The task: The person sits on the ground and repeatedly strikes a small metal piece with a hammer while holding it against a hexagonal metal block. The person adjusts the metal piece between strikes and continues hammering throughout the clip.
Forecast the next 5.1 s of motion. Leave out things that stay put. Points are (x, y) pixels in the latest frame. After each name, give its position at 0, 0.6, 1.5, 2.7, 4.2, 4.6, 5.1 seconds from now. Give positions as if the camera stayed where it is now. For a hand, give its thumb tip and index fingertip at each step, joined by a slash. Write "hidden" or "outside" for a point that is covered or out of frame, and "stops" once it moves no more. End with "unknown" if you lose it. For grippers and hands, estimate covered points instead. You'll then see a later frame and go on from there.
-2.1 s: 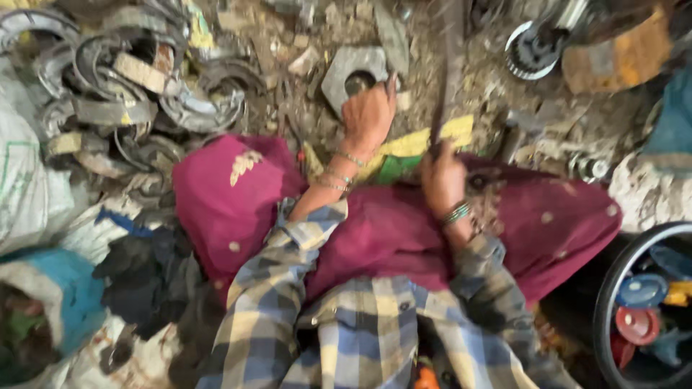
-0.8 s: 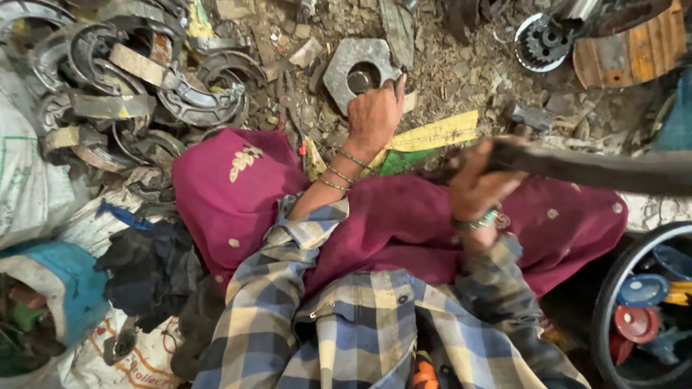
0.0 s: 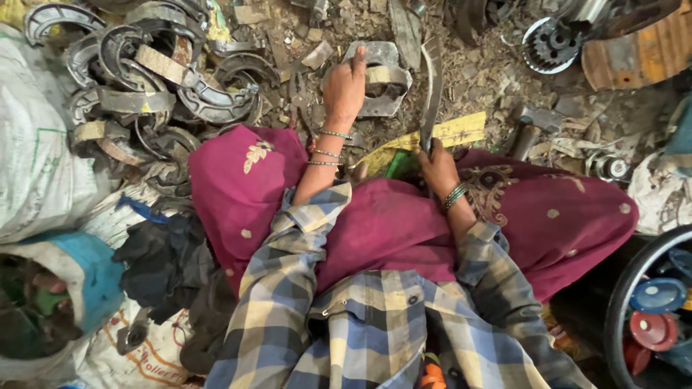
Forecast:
long curved metal blade: (431, 105) (424, 107) (425, 96) (504, 51) (429, 81) (637, 117) (634, 112)
curved metal brake shoe: (382, 77) (375, 70) (375, 80) (391, 78) (393, 76) (394, 86) (394, 87)
left hand: (365, 47)/(358, 78) (361, 77)/(340, 78) (366, 98)/(358, 75) (377, 81)/(377, 82) (378, 82)/(379, 87) (376, 88)/(377, 93) (376, 91)/(376, 93)
right hand: (418, 149)/(427, 146) (408, 156)/(422, 151) (415, 152)/(425, 135) (465, 121)/(479, 108) (438, 131)/(448, 123) (521, 113)/(554, 99) (535, 109)/(559, 96)

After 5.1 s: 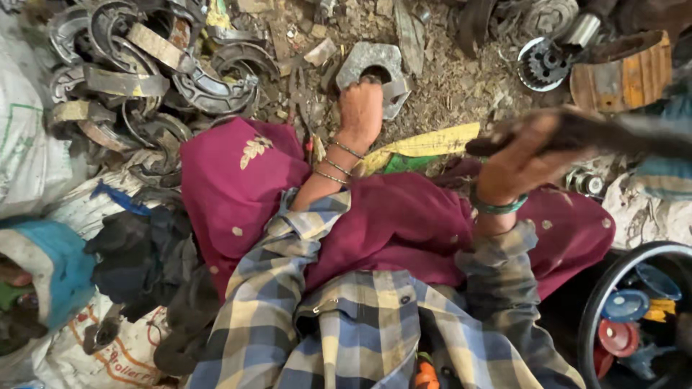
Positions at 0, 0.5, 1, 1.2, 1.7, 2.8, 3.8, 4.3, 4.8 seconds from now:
long curved metal blade: (616, 135) (600, 88) (516, 76) (609, 153) (619, 142) (611, 140) (548, 66) (514, 66) (469, 63)
curved metal brake shoe: (389, 91) (392, 93) (393, 92) (394, 92) (394, 93) (391, 90) (381, 74) stops
left hand: (371, 94)/(371, 96) (375, 97)/(375, 99) (375, 95)/(374, 97) (374, 98)/(374, 98) (374, 97)/(373, 99) (367, 102)/(370, 94) (359, 80)/(360, 81) (360, 79)/(362, 81) (366, 81)/(365, 84)
right hand: (526, 125)/(548, 115) (501, 121)/(533, 110) (468, 126)/(488, 116) (490, 123)/(515, 109) (519, 122)/(552, 112) (506, 121)/(531, 113) (472, 121)/(495, 110) (464, 117)/(486, 107) (439, 126)/(459, 111)

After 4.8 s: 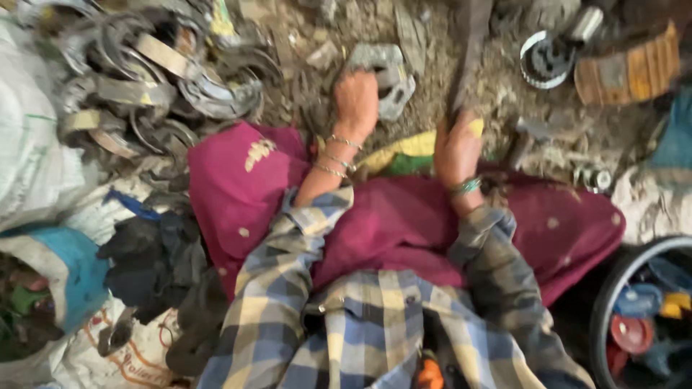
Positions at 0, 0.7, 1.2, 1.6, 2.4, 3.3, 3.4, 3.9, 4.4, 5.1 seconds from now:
long curved metal blade: (471, 59) (563, 54) (449, 68) (416, 90) (417, 84) (417, 102) (417, 102) (417, 102) (417, 102) (416, 94)
curved metal brake shoe: (384, 78) (381, 77) (376, 74) (367, 68) (373, 62) (373, 78) stops
left hand: (368, 81)/(367, 85) (364, 89)/(365, 89) (357, 85)/(356, 85) (355, 86)/(350, 55) (370, 81)/(360, 34) (353, 93)/(418, 81) (378, 110)/(420, 96) (407, 148)/(422, 118) (389, 115)/(394, 65) (363, 80)/(346, 53)
right hand: (443, 123)/(462, 108) (467, 109)/(490, 96) (422, 126)/(440, 114) (401, 121)/(415, 115) (408, 121)/(420, 110) (432, 119)/(432, 92) (428, 133)/(447, 89) (415, 145)/(453, 91) (392, 135)/(438, 97) (403, 144)/(423, 126)

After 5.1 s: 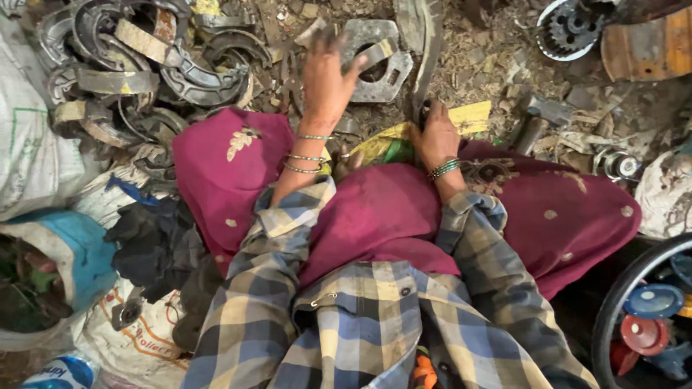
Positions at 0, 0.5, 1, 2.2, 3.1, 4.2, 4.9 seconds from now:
long curved metal blade: (425, 71) (427, 80) (426, 85) (417, 60) (462, 41) (437, 52) (559, 63)
curved metal brake shoe: (370, 56) (372, 57) (374, 56) (379, 58) (384, 62) (380, 66) (387, 70)
left hand: (365, 59)/(346, 29) (370, 76)/(356, 41) (371, 81)/(362, 46) (371, 65)/(371, 62) (377, 70)/(377, 59) (378, 74)/(373, 78) (378, 78)/(377, 80)
right hand: (411, 126)/(432, 106) (421, 113)/(423, 104) (427, 102)/(415, 107) (418, 120)/(436, 101) (434, 112)/(445, 102) (426, 117)/(444, 101) (449, 116)/(461, 107)

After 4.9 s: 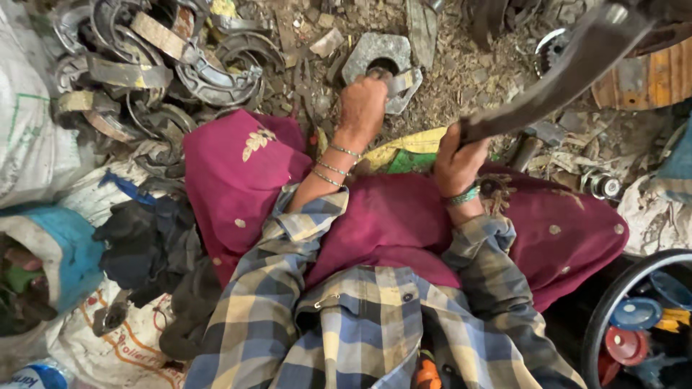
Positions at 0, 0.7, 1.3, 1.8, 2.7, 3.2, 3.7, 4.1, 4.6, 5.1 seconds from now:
long curved metal blade: (551, 89) (421, 78) (418, 81) (418, 81) (500, 60) (505, 58) (460, 62) (425, 78) (431, 90) (424, 95)
left hand: (380, 91)/(379, 93) (386, 86)/(385, 88) (379, 100)/(375, 77) (376, 98)/(373, 72) (376, 83)/(372, 85) (374, 86)/(374, 81) (371, 89)/(371, 90) (371, 92)/(372, 94) (406, 94)/(395, 64) (394, 85)/(385, 60)
right hand: (446, 132)/(458, 123) (414, 132)/(429, 123) (406, 132)/(422, 122) (406, 134)/(423, 123) (449, 125)/(466, 117) (455, 123)/(472, 116) (433, 131)/(451, 120) (416, 137)/(431, 127) (408, 130)/(422, 125) (401, 136)/(419, 127)

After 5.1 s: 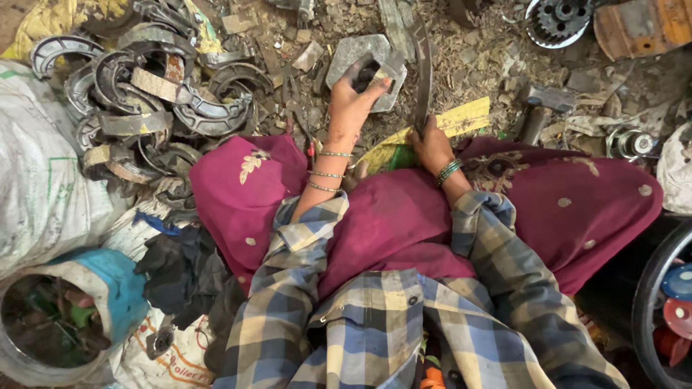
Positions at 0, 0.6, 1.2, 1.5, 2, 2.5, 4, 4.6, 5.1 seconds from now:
long curved metal blade: (424, 84) (425, 85) (424, 86) (425, 86) (467, 56) (539, 48) (477, 63) (438, 79) (429, 79)
curved metal brake shoe: (387, 71) (380, 79) (386, 72) (385, 75) (389, 67) (400, 73) (413, 85) (408, 75) (409, 86)
left hand: (387, 81)/(374, 59) (367, 65)/(361, 62) (366, 68)/(367, 62) (366, 62)/(367, 67) (360, 60)/(373, 71) (383, 67)/(386, 75) (405, 82)/(393, 85) (396, 72)/(383, 81) (411, 82)/(394, 83)
right hand: (408, 129)/(425, 118) (408, 130)/(426, 121) (406, 131)/(425, 122) (410, 132)/(419, 120) (433, 129)/(457, 99) (478, 111)/(522, 79) (447, 133)/(455, 124) (433, 133)/(444, 130) (437, 138)/(445, 138)

